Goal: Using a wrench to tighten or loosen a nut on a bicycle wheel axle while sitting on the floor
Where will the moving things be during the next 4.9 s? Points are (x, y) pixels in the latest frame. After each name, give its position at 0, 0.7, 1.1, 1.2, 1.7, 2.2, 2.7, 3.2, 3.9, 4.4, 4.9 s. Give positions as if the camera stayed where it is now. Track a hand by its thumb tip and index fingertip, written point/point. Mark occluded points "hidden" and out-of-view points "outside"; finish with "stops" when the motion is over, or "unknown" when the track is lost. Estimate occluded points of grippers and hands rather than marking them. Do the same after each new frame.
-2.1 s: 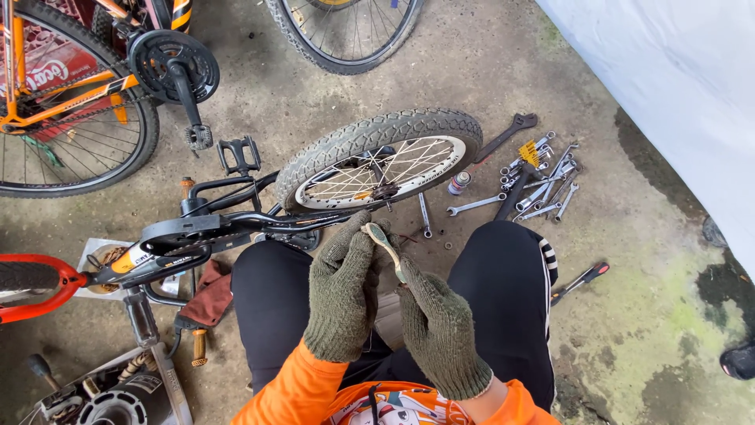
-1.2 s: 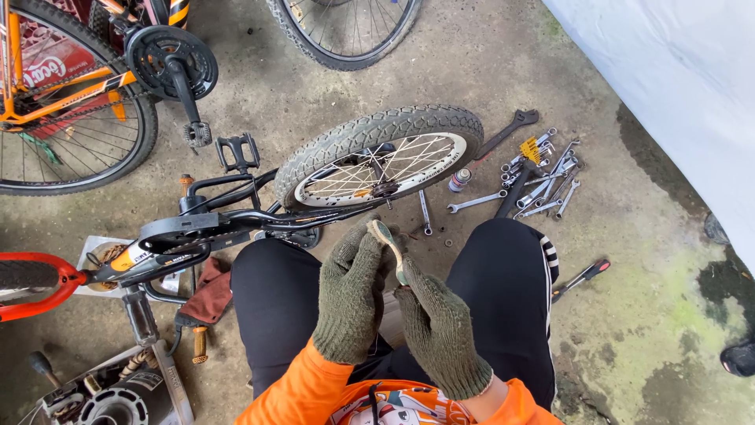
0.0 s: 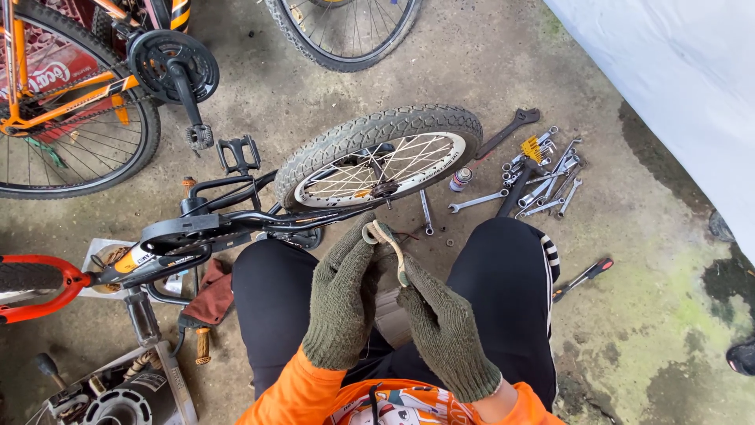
cream and green toothbrush: (398, 250) (400, 248) (393, 255) (388, 260) (393, 260) (394, 255) (387, 265) (391, 266) (389, 261) stops
small silver axle nut: (369, 234) (372, 234) (368, 235) (357, 232) (362, 235) (375, 248) (361, 236) (357, 231) (362, 230) stops
left hand: (365, 243)/(380, 219) (375, 247)/(382, 224) (373, 251)/(383, 232) (360, 243)/(369, 221) (364, 248)/(373, 226) (370, 255)/(383, 237) (360, 249)/(372, 226) (358, 242)/(369, 219) (364, 242)/(374, 219) (364, 247)/(377, 225) (369, 247)/(380, 225)
right hand: (403, 302)/(405, 264) (409, 300)/(407, 263) (404, 306)/(400, 269) (401, 311)/(398, 275) (404, 309)/(400, 275) (402, 307)/(398, 272) (399, 315)/(394, 279) (404, 312)/(400, 278) stops

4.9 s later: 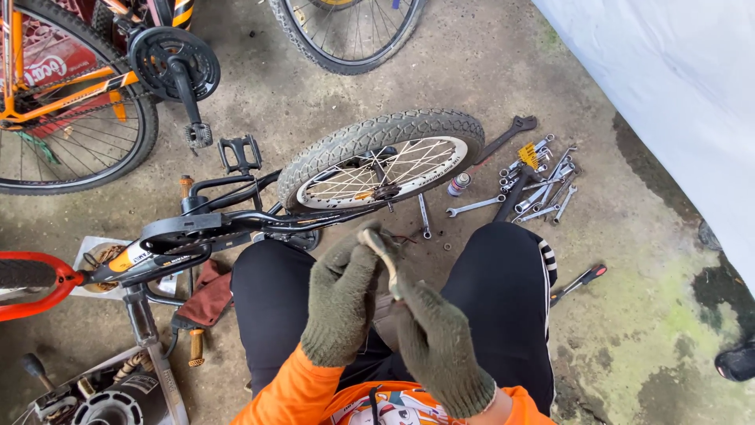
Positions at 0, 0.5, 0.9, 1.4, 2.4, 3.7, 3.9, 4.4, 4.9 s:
left hand: (367, 250)/(378, 228) (357, 247)/(371, 231) (360, 248)/(368, 224) (371, 253)/(381, 232) (368, 250)/(379, 232) (354, 239)/(364, 217) (373, 250)/(385, 233) (361, 243)/(372, 225) (361, 243)/(369, 221)

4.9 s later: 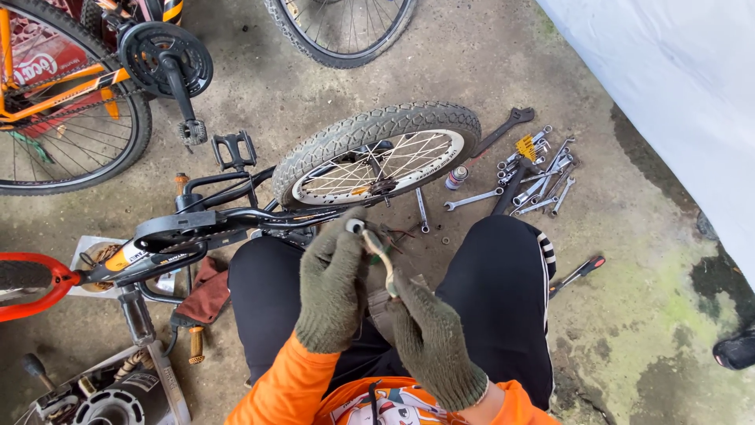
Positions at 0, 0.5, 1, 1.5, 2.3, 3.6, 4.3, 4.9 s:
cream and green toothbrush: (386, 260) (390, 254) (383, 268) (389, 259) (387, 256) (373, 272) (395, 246) (397, 251)
small silver axle nut: (355, 227) (367, 233) (355, 234) (362, 234) (364, 230) (350, 225) (372, 232) (365, 223)
left hand: (358, 238)/(366, 216) (369, 246)/(384, 227) (355, 243)/(368, 224) (364, 247)/(378, 232) (370, 243)/(379, 225) (345, 230)/(361, 207) (369, 241)/(379, 224) (364, 231)/(376, 218)
right hand: (393, 307)/(390, 277) (397, 306)/(393, 273) (393, 317)/(391, 284) (399, 308)/(397, 276) (393, 306)/(392, 274) (387, 313)/(379, 279) (400, 292)/(399, 260) (406, 292)/(404, 252)

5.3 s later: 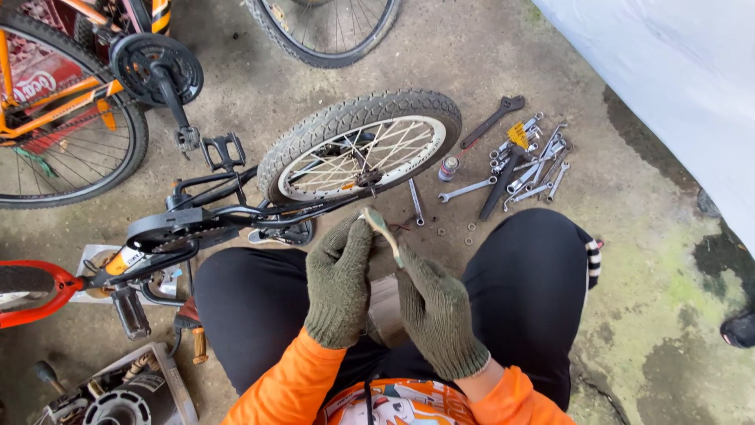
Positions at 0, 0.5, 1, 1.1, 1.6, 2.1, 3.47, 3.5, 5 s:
cream and green toothbrush: (390, 241) (392, 228) (393, 229) (400, 226) (413, 213) (394, 225) (391, 213) (391, 214) (406, 209)
small silver axle nut: (365, 218) (366, 210) (369, 206) (377, 203) (397, 191) (383, 189) (369, 185) (368, 185) (384, 186)
left hand: (363, 229)/(376, 221) (360, 219)/(375, 204) (364, 213)/(376, 199) (370, 209)/(381, 192) (389, 192)/(401, 178) (387, 198)/(395, 173) (365, 192)/(378, 176) (363, 193)/(374, 174) (381, 195)/(391, 174)
right hand: (402, 280)/(397, 244) (401, 277)/(401, 241) (398, 284)/(392, 242) (402, 281)/(395, 240) (417, 261)/(402, 233) (404, 280)/(404, 240) (403, 258)/(401, 222) (402, 259)/(401, 223) (409, 258)/(408, 225)

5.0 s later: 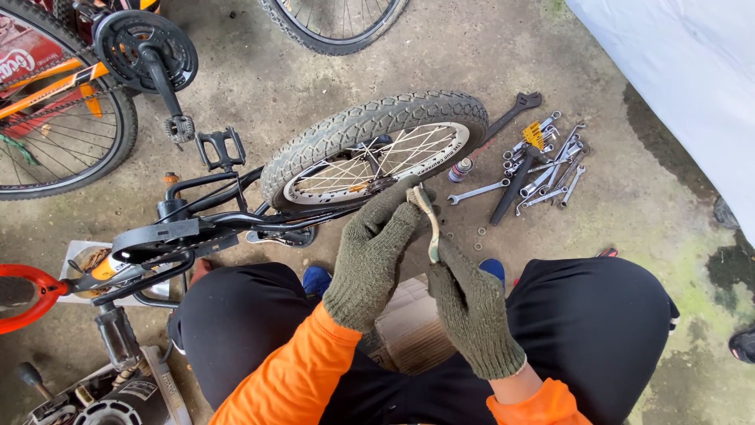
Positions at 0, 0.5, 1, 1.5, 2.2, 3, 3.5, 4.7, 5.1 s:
cream and green toothbrush: (433, 220) (430, 222) (429, 225) (419, 228) (421, 227) (427, 224) (418, 234) (420, 226) (419, 233)
small silver axle nut: (413, 196) (407, 197) (412, 199) (391, 191) (395, 195) (406, 201) (395, 195) (396, 199) (385, 188)
left hand: (411, 208)/(419, 182) (407, 211)/(416, 185) (410, 214)/(420, 191) (392, 205)/(404, 182) (391, 207)/(402, 183) (404, 215)/(413, 193) (394, 209)/(403, 185) (396, 212)/(406, 188) (375, 198)/(389, 172)
right hand: (436, 273)/(436, 238) (434, 276)/(431, 243) (430, 278)/(428, 248) (424, 279)/(419, 250) (425, 278)/(425, 246) (426, 277)/(424, 248) (420, 285)/(419, 253) (423, 278)/(421, 251) (425, 282)/(424, 253)

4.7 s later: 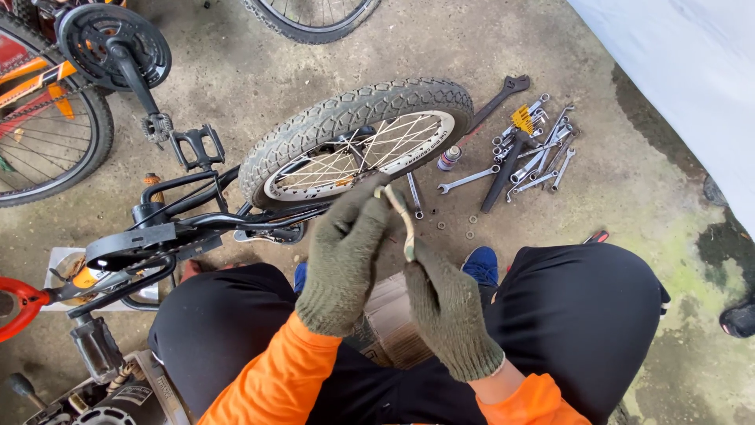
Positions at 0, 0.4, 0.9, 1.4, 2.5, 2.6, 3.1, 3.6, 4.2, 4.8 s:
small silver axle nut: (380, 192) (368, 182) (383, 197) (390, 194) (387, 191) (377, 185) (396, 192) (376, 185) (391, 190) (395, 195)
left hand: (380, 206)/(390, 180) (358, 193)/(372, 164) (376, 202)/(388, 183) (379, 204)/(393, 175) (384, 199)/(395, 179) (376, 197)/(388, 176) (393, 205)/(407, 188) (374, 195)/(389, 174) (389, 200)/(402, 184) (394, 209)/(407, 190)
right hand: (411, 272)/(408, 245) (414, 276)/(412, 247) (409, 275)/(408, 243) (421, 262)/(420, 227) (411, 273)/(406, 245) (411, 275)/(406, 248) (415, 269)/(412, 242) stops

